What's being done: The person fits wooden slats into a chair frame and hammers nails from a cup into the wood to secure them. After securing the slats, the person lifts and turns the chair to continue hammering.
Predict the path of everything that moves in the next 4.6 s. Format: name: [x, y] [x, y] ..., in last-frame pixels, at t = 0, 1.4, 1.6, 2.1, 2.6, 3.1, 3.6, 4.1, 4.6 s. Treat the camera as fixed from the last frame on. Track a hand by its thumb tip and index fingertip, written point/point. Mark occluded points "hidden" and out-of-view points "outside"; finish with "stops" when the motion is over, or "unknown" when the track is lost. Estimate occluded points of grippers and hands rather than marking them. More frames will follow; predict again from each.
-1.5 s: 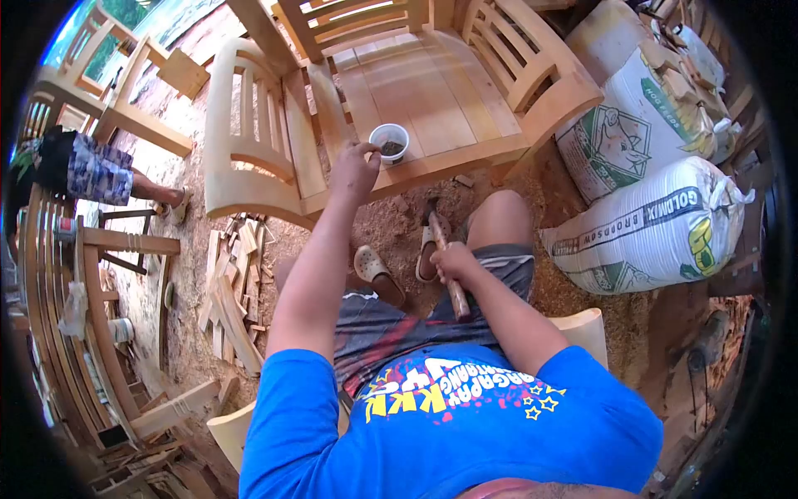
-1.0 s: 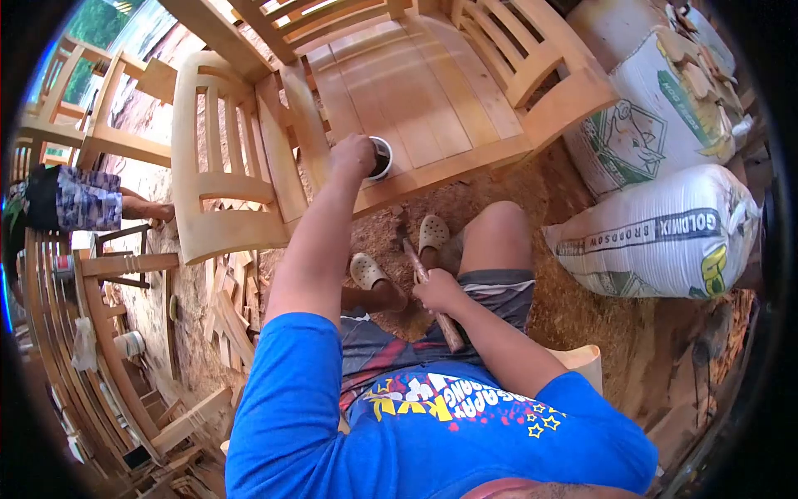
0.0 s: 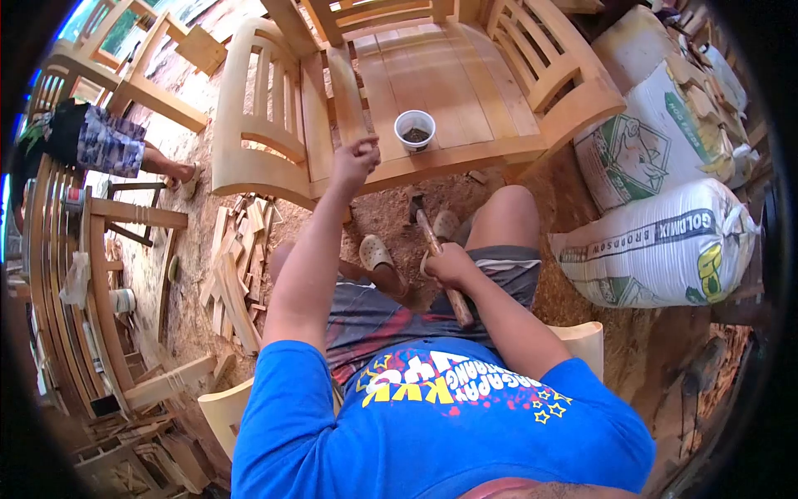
claw hammer with wooden handle: [435, 249] [374, 137] [374, 130] [375, 135] [371, 134] [369, 131] [371, 136] [365, 139] [372, 135]
small metal nail: hidden hidden hidden hidden hidden hidden [322, 99] [309, 105] [310, 76]
left hand: [376, 150]/[378, 142] [349, 123]/[334, 116] [348, 125]/[334, 117] [346, 122]/[333, 116] [344, 123]/[332, 117] [333, 115]/[327, 111] [326, 92]/[325, 88] [315, 96]/[307, 93] [313, 74]/[308, 72]
right hand: [423, 263]/[434, 269] [371, 162]/[379, 158] [370, 158]/[377, 154] [372, 160]/[379, 155] stops

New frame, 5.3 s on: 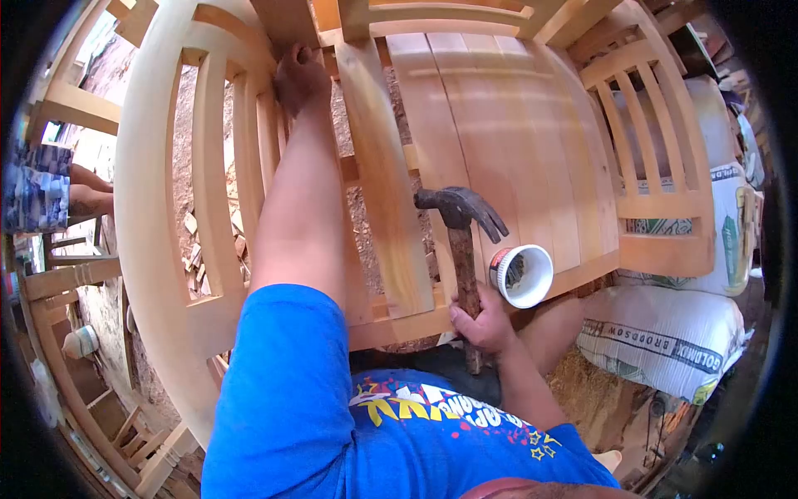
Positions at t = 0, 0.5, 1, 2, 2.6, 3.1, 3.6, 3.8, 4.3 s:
claw hammer with wooden handle: [463, 262] [448, 198] [415, 71] [363, 60] [471, 126] [463, 131] stops
left hand: [306, 49]/[303, 50] [315, 47]/[309, 48] [307, 53]/[309, 49] [314, 48]/[309, 57] [335, 104]/[316, 93] [373, 136]/[331, 126] [361, 142]/[337, 130] stops
right hand: [451, 311]/[455, 299] [435, 256]/[432, 245] [411, 112]/[412, 90] [365, 74]/[362, 53] [470, 132]/[469, 136] [467, 139]/[467, 143] stops

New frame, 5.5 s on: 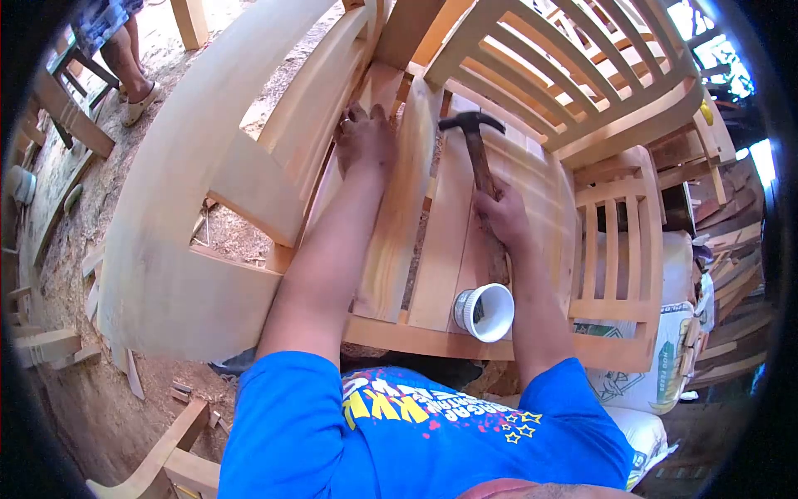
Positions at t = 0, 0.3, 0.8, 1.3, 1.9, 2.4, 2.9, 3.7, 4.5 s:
claw hammer with wooden handle: [483, 178] [448, 126] [437, 120] [486, 67] [505, 60] [474, 57] [447, 91] [437, 90] [478, 134]
right hand: [474, 193]/[476, 190] [447, 143]/[453, 127] [436, 138]/[439, 119] [473, 70]/[490, 41] [481, 68]/[524, 35] [460, 90]/[481, 54] [448, 101]/[462, 66] [435, 104]/[440, 76] [478, 149]/[478, 129]

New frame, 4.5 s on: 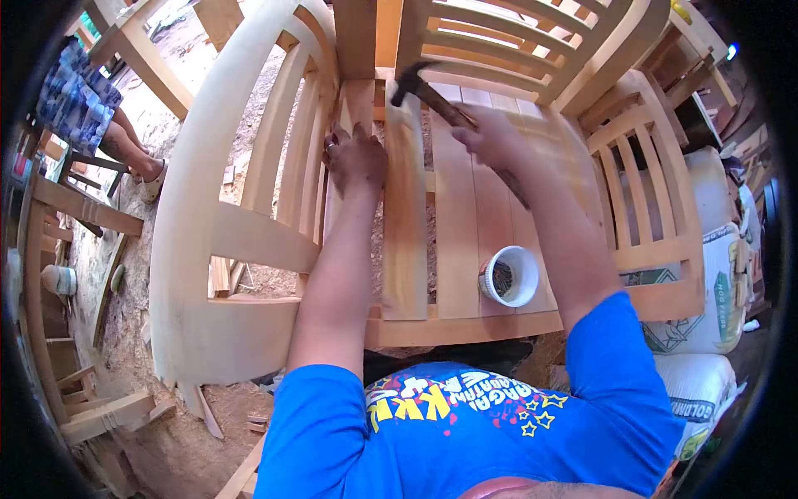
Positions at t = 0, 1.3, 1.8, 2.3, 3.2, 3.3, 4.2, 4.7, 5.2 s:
claw hammer with wooden handle: [454, 117] [532, 187] [539, 202] [543, 207] [535, 188] [534, 187] [530, 181] [572, 204] [420, 303]
small metal nail: hidden hidden hidden hidden hidden hidden [368, 337] [330, 314] [331, 313]
left hand: [372, 139]/[355, 125] [365, 363]/[352, 331] [446, 323]/[449, 308] [510, 275]/[504, 264] [505, 273]/[498, 271] [505, 273]/[498, 272] [366, 339]/[365, 344] [330, 318]/[324, 312] [335, 319]/[329, 314]
right hand: [457, 131]/[454, 112] [534, 193]/[526, 172] [535, 194]/[529, 170] [538, 198]/[532, 168] [534, 195]/[529, 169] [534, 195]/[529, 169] [531, 196]/[529, 167] [555, 264]/[564, 197] [452, 352]/[436, 300]

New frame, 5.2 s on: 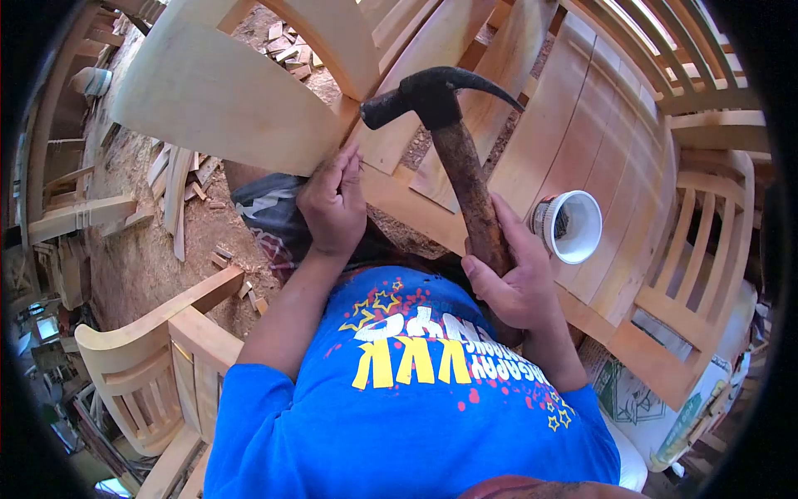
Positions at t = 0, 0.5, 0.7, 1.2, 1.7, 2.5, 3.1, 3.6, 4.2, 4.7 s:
claw hammer with wooden handle: [468, 187] [461, 190] [463, 190] [457, 189] [436, 185] [475, 154] [437, 184] [420, 191] [433, 179] [424, 200]
small metal nail: [357, 150] [365, 162] [355, 151] [358, 142] [350, 141] [346, 142] hidden hidden [334, 156] [334, 156]
left hand: [357, 158]/[353, 150] [364, 170]/[361, 161] [354, 159]/[349, 150] [355, 149]/[348, 142] [352, 151]/[344, 147] [355, 149]/[348, 142] [153, 157]/[156, 139] [140, 98]/[143, 66] [144, 94]/[148, 69] [144, 94]/[151, 62]
right hand: [471, 266]/[485, 196] [467, 268]/[478, 197] [468, 265]/[480, 195] [472, 267]/[483, 193] [460, 248]/[462, 174] [473, 250]/[499, 158] [460, 248]/[451, 179] [452, 247]/[441, 190] [453, 252]/[459, 186] [442, 264]/[440, 199]

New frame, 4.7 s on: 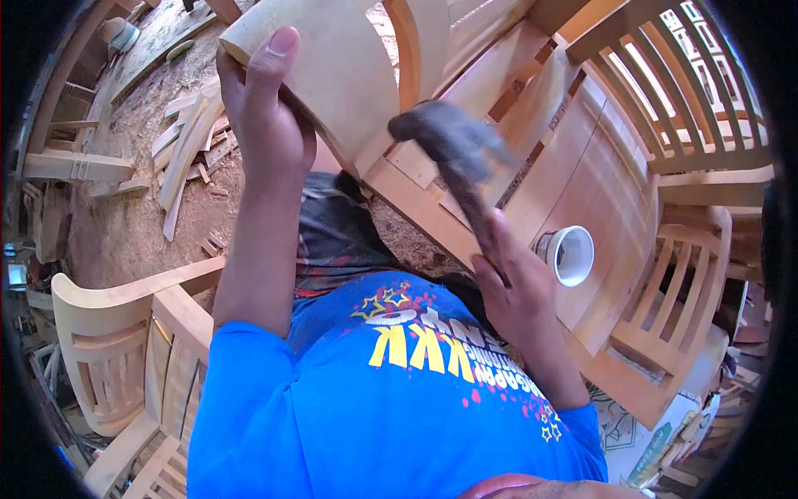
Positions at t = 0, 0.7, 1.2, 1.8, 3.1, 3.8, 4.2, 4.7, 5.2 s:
claw hammer with wooden handle: [474, 210] [490, 209] [594, 179] [611, 210] [608, 212] [612, 202] [614, 201] [615, 205] [639, 90]
left hand: [273, 35]/[269, 12] [272, 37]/[265, 9] [420, 193]/[400, 131] [466, 266]/[455, 230] [583, 254]/[583, 249] [547, 33]/[550, 30] [534, 25]/[539, 18] [529, 29]/[530, 17] [535, 34]/[528, 28]
right hand: [476, 267]/[492, 210] [476, 256]/[494, 204] [574, 234]/[588, 204] [606, 205]/[604, 205] [605, 207]/[603, 202] [607, 205]/[605, 195] [610, 206]/[610, 194] [610, 209]/[612, 194] [633, 105]/[649, 86]

